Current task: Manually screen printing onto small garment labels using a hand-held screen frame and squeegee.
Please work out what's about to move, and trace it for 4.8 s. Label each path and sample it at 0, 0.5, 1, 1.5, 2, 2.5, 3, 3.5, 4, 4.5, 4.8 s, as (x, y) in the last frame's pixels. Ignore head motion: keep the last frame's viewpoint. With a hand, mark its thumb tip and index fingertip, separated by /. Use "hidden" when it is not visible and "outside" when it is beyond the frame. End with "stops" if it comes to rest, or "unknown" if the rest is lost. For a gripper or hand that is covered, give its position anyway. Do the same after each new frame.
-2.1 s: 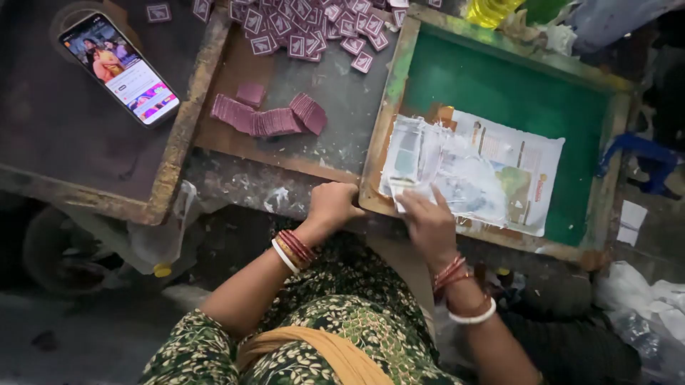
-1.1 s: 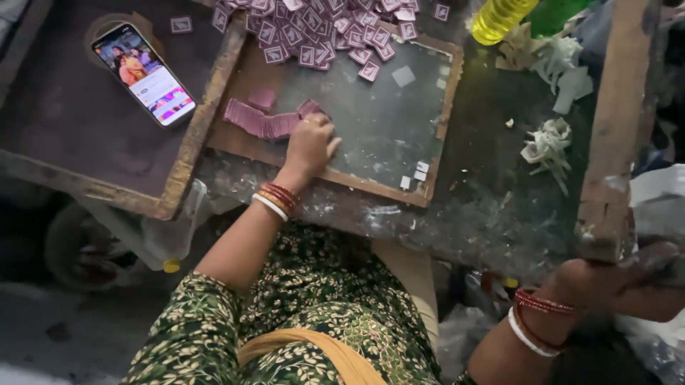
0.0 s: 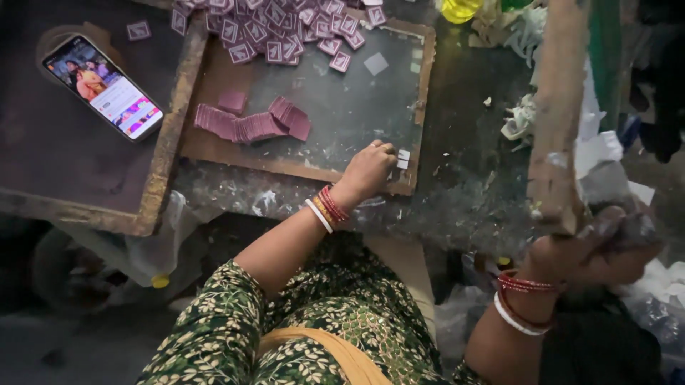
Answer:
wooden screen printing frame with green mesh: (578, 107) (484, 117) (475, 126) (475, 126) (562, 106) (600, 99) (602, 97) (600, 105) (580, 92) (577, 89) (490, 114)
small ink-stained squeegee: (607, 187) (434, 180) (392, 164) (395, 192) (561, 192) (637, 195) (638, 195) (633, 197) (603, 185) (599, 181) (427, 187)
small pink garment label: hidden hidden hidden hidden (388, 163) (293, 90) hidden hidden hidden hidden hidden
left hand: (387, 169)/(394, 165) (376, 197)/(367, 198) (353, 209)/(340, 197) (358, 209)/(345, 198) (380, 151)/(379, 147) (309, 84)/(304, 82) (339, 159)/(334, 161) (388, 173)/(393, 172) (391, 170)/(392, 163) (389, 172)/(393, 168) (376, 198)/(370, 203)
right hand: (612, 213)/(626, 212) (447, 184)/(453, 179) (393, 169)/(394, 162) (399, 208)/(386, 192) (564, 217)/(578, 210) (638, 231)/(642, 231) (643, 231)/(666, 226) (640, 234)/(639, 234) (610, 206)/(626, 204) (604, 210)/(626, 207) (431, 190)/(430, 177)

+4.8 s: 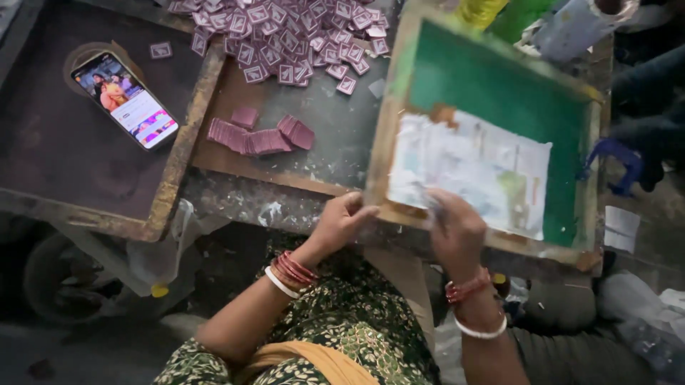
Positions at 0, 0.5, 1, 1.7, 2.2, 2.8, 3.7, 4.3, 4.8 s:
wooden screen printing frame with green mesh: (488, 134) (476, 149) (525, 120) (555, 115) (563, 113) (554, 128) (556, 127) (473, 155) (473, 155)
small ink-stained squeegee: (430, 200) (393, 178) (525, 202) (585, 209) (589, 205) (577, 207) (579, 200) (407, 184) (393, 208)
bunch of blank pink labels: (296, 132) (296, 132) (296, 132) (309, 145) (317, 154) stops
left hand: (379, 211)/(372, 215) (355, 226)/(344, 215) (387, 194)/(398, 184) (328, 146)/(314, 119) (337, 171)/(335, 168) (354, 174)/(363, 168) (389, 184)/(393, 181) (369, 228)/(346, 217) (357, 227)/(344, 219)
right hand: (434, 203)/(433, 191) (397, 185)/(390, 177) (522, 215)/(530, 204) (592, 233)/(607, 233) (594, 231)/(612, 230) (585, 225)/(596, 223) (589, 220)/(601, 215) (413, 188)/(413, 178) (391, 232)/(384, 215)

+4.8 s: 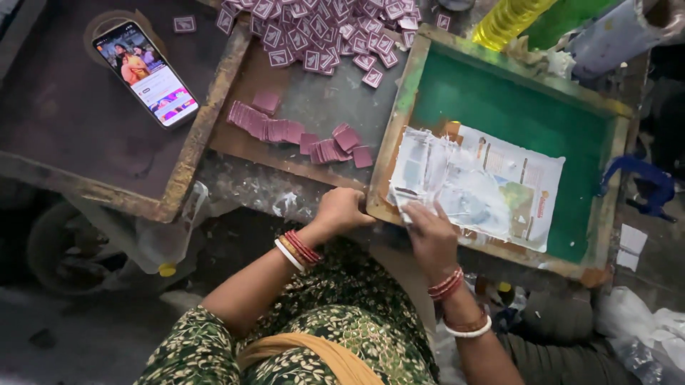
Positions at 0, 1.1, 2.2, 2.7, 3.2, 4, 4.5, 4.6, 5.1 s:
wooden screen printing frame with green mesh: (498, 155) (615, 128) (613, 137) (519, 141) (503, 151) (628, 125) (615, 124) (617, 123) (607, 127)
small ink-stained squeegee: (412, 201) (642, 219) (646, 220) (447, 201) (415, 186) (654, 221) (640, 214) (641, 214) (625, 215)
small pink garment label: (363, 157) (363, 157) (418, 165) hidden hidden hidden hidden hidden hidden
small pink garment label: hidden hidden hidden hidden hidden hidden (360, 136) (375, 152) (399, 170)
left hand: (372, 217)/(359, 208) (411, 162)/(405, 159) (411, 184)/(417, 177) (390, 194)/(396, 205) (370, 218)/(358, 206) (397, 105)/(389, 105) (364, 139)/(353, 144) (375, 159)/(368, 161) (399, 176)/(396, 177)
right hand: (408, 225)/(402, 207) (646, 250)/(669, 253) (648, 245)/(663, 239) (453, 211)/(453, 195) (418, 200)/(407, 185) (657, 253)/(663, 255) (643, 251)/(661, 246) (647, 245)/(654, 246) (630, 241)/(644, 235)

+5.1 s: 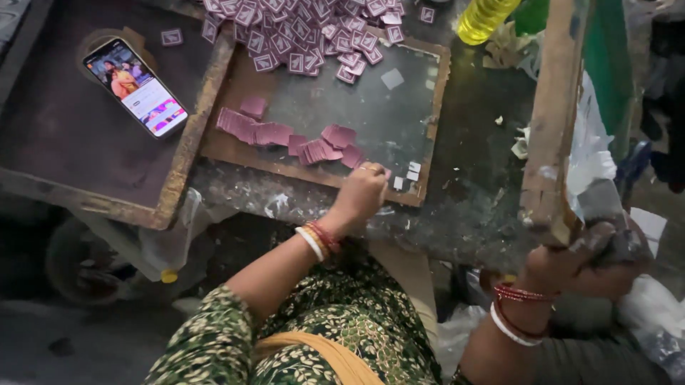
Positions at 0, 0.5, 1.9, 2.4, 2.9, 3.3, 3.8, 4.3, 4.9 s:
wooden screen printing frame with green mesh: (578, 118) (576, 122) (524, 125) (602, 114) (594, 111) (583, 117) (584, 116) (483, 142) (479, 146)
small ink-stained squeegee: (599, 203) (602, 207) (515, 208) (639, 209) (621, 203) (601, 208) (608, 205) (434, 184) (409, 153)
small pink garment label: (385, 173) hidden (388, 171) (326, 95) hidden hidden hidden hidden hidden
left hand: (385, 179)/(383, 180) (396, 184)/(402, 180) (401, 230)/(412, 215) (340, 88)/(335, 91) (348, 155)/(346, 150) (383, 185)/(389, 179) (397, 181)/(400, 178) (377, 212)/(355, 204) (360, 220)/(352, 205)
right hand: (605, 228)/(621, 221) (610, 235)/(623, 226) (488, 213)/(501, 204) (643, 244)/(647, 245) (629, 232)/(635, 241) (607, 238)/(616, 240) (617, 231)/(628, 229) (436, 190)/(439, 178) (407, 155)/(399, 147)

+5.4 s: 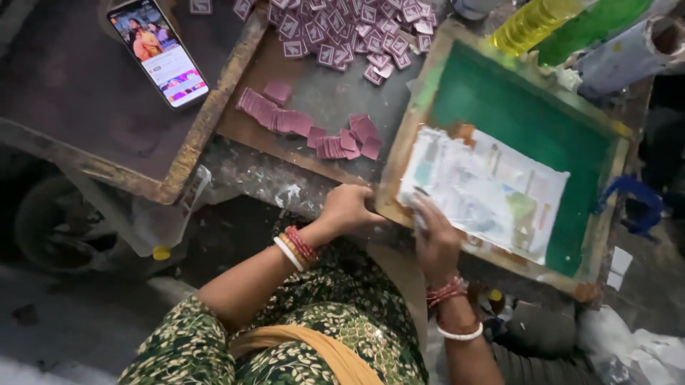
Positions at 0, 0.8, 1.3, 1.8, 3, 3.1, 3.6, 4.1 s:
wooden screen printing frame with green mesh: (505, 158) (603, 146) (600, 149) (564, 142) (579, 136) (593, 134) (605, 137) (611, 137)
small ink-stained squeegee: (415, 203) (624, 246) (613, 235) (554, 228) (582, 231) (604, 234) (619, 236) (631, 237)
left hand: (387, 223)/(372, 207) (368, 144)/(365, 141) (409, 177)/(413, 175) (402, 206)/(403, 203) (414, 177)/(412, 173) (410, 156)/(408, 155) (410, 161)/(407, 156) (366, 152)/(365, 145)
right hand: (420, 219)/(420, 200) (632, 271)/(637, 264) (620, 268)/(628, 259) (543, 235)/(553, 228) (583, 253)/(604, 241) (612, 256)/(627, 248) (622, 260)/(635, 255) (637, 267)/(652, 255)

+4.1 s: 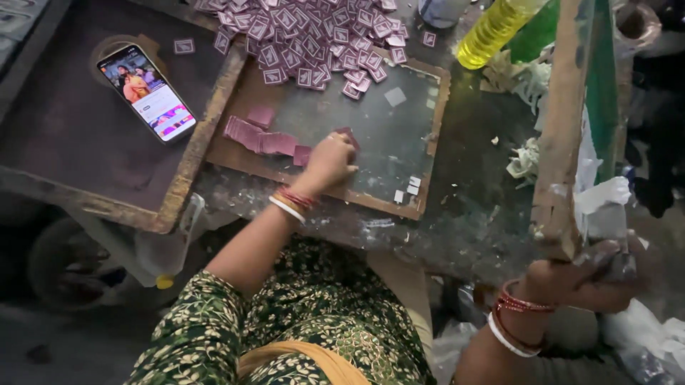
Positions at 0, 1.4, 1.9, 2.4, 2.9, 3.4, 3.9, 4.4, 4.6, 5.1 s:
wooden screen printing frame with green mesh: (578, 128) (576, 134) (575, 137) (565, 137) (480, 166) (488, 162) (582, 130) (571, 135) (580, 139) (569, 146)
small ink-stained squeegee: (605, 222) (593, 216) (593, 217) (573, 218) (413, 165) (404, 216) (609, 215) (595, 216) (605, 219) (586, 222)
left hand: (354, 167)/(352, 160) (363, 153)/(354, 154) (394, 191)/(398, 188) (400, 196)/(403, 191) (362, 234)/(348, 220) (371, 238)/(359, 228) (400, 161)/(396, 156) (362, 159)/(356, 160) (385, 194)/(381, 194) (398, 195)/(402, 194)
right hand: (612, 252)/(629, 239) (605, 238)/(619, 233) (604, 241)/(617, 234) (582, 235)/(591, 227) (414, 169)/(406, 158) (408, 226)/(407, 210) (617, 242)/(619, 247) (607, 235)/(621, 235) (617, 242)/(628, 237) (596, 242)/(607, 237)

